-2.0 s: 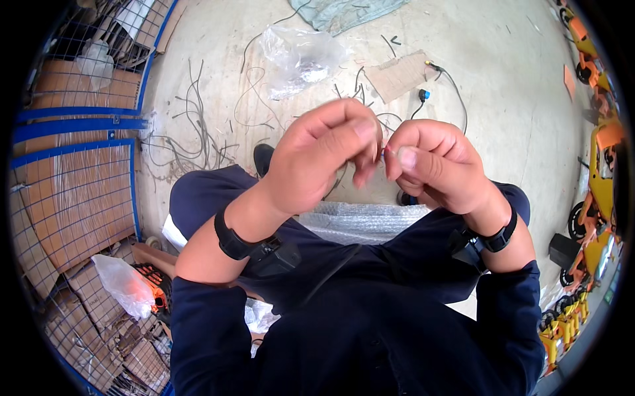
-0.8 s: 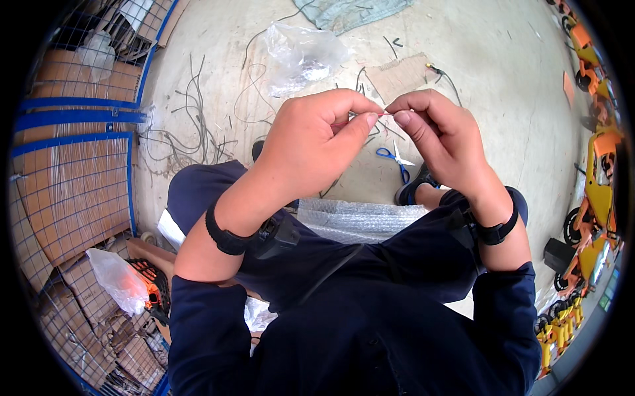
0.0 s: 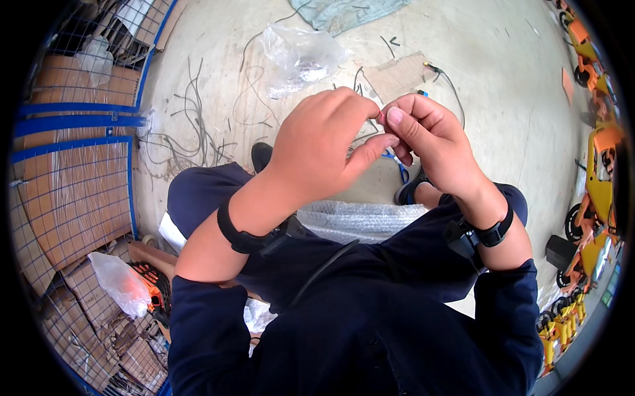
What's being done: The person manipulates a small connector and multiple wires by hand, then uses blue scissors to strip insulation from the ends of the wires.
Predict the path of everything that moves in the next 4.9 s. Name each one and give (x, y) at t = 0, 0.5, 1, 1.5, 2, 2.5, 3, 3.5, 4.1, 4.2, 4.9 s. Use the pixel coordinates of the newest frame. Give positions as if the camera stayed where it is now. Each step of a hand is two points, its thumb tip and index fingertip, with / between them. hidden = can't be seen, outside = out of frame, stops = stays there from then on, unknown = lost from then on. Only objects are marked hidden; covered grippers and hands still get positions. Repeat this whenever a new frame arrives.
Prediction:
thin red and white wires with small connector: (384, 121) (381, 141) (383, 138) (394, 153) (384, 133) (386, 137) (382, 142) (388, 164) (393, 166) (393, 168) (403, 129)
left hand: (383, 139)/(373, 117) (378, 150)/(367, 155) (380, 141)/(373, 153) (372, 143)/(377, 168) (376, 135)/(370, 146) (379, 138)/(362, 142) (379, 143)/(362, 153) (374, 137)/(370, 180) (366, 131)/(359, 180) (364, 133)/(354, 185) (382, 144)/(385, 128)
right hand: (392, 111)/(381, 120) (387, 138)/(389, 147) (387, 133)/(385, 152) (412, 132)/(403, 165) (389, 147)/(383, 138) (390, 148)/(387, 138) (388, 153)/(382, 154) (408, 163)/(394, 179) (420, 165)/(406, 185) (421, 166)/(406, 187) (427, 126)/(412, 145)

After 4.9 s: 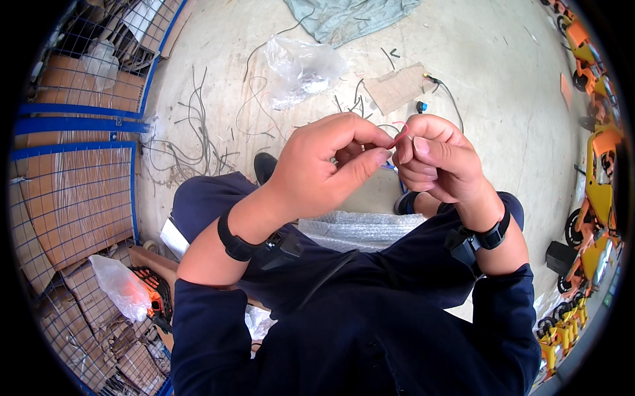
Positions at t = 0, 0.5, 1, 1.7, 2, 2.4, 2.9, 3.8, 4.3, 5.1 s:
thin red and white wires with small connector: (399, 142) (388, 138) (390, 139) (395, 132) (396, 129) (395, 131) (397, 133) (384, 158) (390, 172) (381, 149)
left hand: (380, 156)/(383, 141) (368, 138)/(368, 132) (365, 144)/(379, 123) (338, 148)/(376, 86) (336, 148)/(373, 85) (349, 148)/(382, 88) (366, 147)/(342, 159) (388, 167)/(369, 161) (380, 152)/(378, 191) (364, 127)/(371, 155)
right hand: (422, 138)/(408, 157) (405, 144)/(394, 160) (406, 143)/(394, 157) unknown

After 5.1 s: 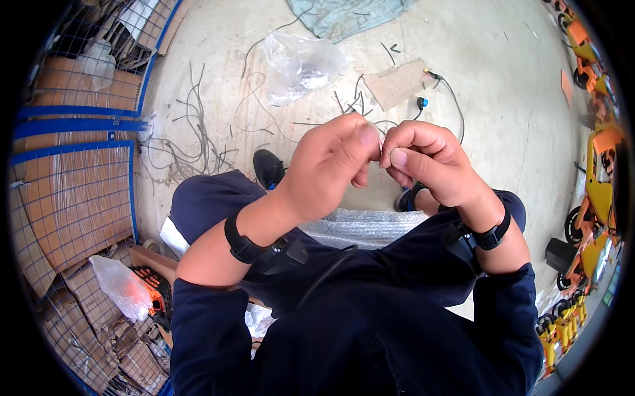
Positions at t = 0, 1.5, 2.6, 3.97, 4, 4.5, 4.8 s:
thin red and white wires with small connector: (384, 149) (385, 147) (391, 172) (389, 177) (389, 177) (400, 146) (400, 145)
left hand: (366, 127)/(373, 155) (378, 141)/(371, 151) (371, 136)/(366, 179) (366, 143)/(362, 187) (364, 140)/(360, 187) (387, 159)/(397, 128) (374, 146)/(383, 134)
right hand: (396, 157)/(387, 161) (387, 159)/(378, 164) (412, 172)/(397, 191) (419, 173)/(403, 195) (421, 174)/(405, 196) (419, 146)/(406, 161) (410, 152)/(398, 151)

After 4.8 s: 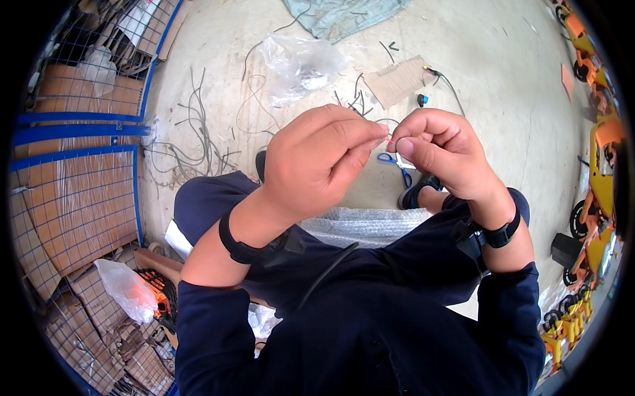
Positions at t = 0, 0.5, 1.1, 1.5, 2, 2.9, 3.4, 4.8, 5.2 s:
thin red and white wires with small connector: (395, 139) (390, 149) (390, 156) (388, 156) (390, 157) (389, 148) (383, 145) (374, 149) (380, 148)
left hand: (369, 141)/(377, 128) (365, 143)/(380, 138) (373, 153)/(381, 144) (372, 150)/(378, 143) (374, 155)/(379, 146) (372, 150)/(378, 143) (369, 143)/(373, 137) (350, 150)/(356, 147) (365, 148)/(358, 145)
right hand: (405, 146)/(394, 146) (406, 153)/(395, 158) (400, 162)/(403, 163) (398, 160)/(389, 165) (402, 171)/(393, 172) (400, 164)/(388, 162) (396, 165)/(383, 162) (386, 160)/(381, 155) (396, 158)/(388, 159)

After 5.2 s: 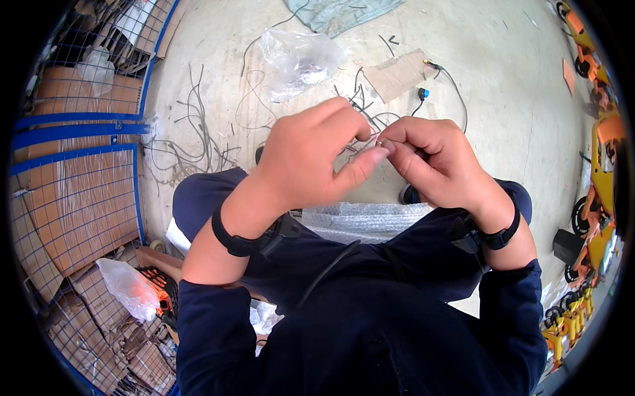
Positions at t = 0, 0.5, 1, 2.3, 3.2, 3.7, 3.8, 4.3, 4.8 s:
thin red and white wires with small connector: (379, 142) (387, 174) (398, 178) (383, 145) (382, 138) (389, 161) (389, 160) (383, 156) (373, 157)
left hand: (363, 142)/(357, 139) (379, 162)/(367, 181) (374, 161)/(374, 189) (353, 143)/(375, 135) (351, 140)/(374, 132) (354, 150)/(378, 144) (355, 151)/(378, 145) (355, 151)/(373, 146) (351, 149)/(368, 141)
right hand: (396, 151)/(387, 152) (401, 177)/(389, 188) (421, 180)/(406, 189) (394, 157)/(385, 155) (400, 144)/(389, 142) (402, 164)/(386, 165) (404, 164)/(386, 163) (399, 162)/(391, 166) (391, 171)/(377, 170)

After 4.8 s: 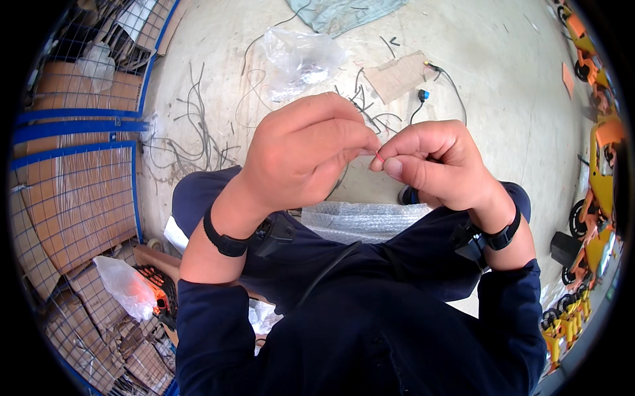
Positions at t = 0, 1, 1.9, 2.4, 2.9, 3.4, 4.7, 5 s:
thin red and white wires with small connector: (378, 155) (381, 144) (373, 146) (377, 145) (376, 149) (372, 145) (377, 123) (374, 125)
left hand: (356, 147)/(374, 139) (358, 144)/(368, 136) (355, 140)/(360, 140) (352, 139)/(359, 136) (358, 143)/(360, 138) (352, 136)/(358, 130) (360, 140)/(365, 130) (355, 144)/(353, 146)
right hand: (395, 169)/(381, 168) (402, 147)/(392, 139) (393, 160)/(378, 155) (394, 151)/(382, 146) (392, 162)/(384, 156) (384, 156)/(376, 155) (388, 142)/(382, 129) (383, 148)/(377, 139)

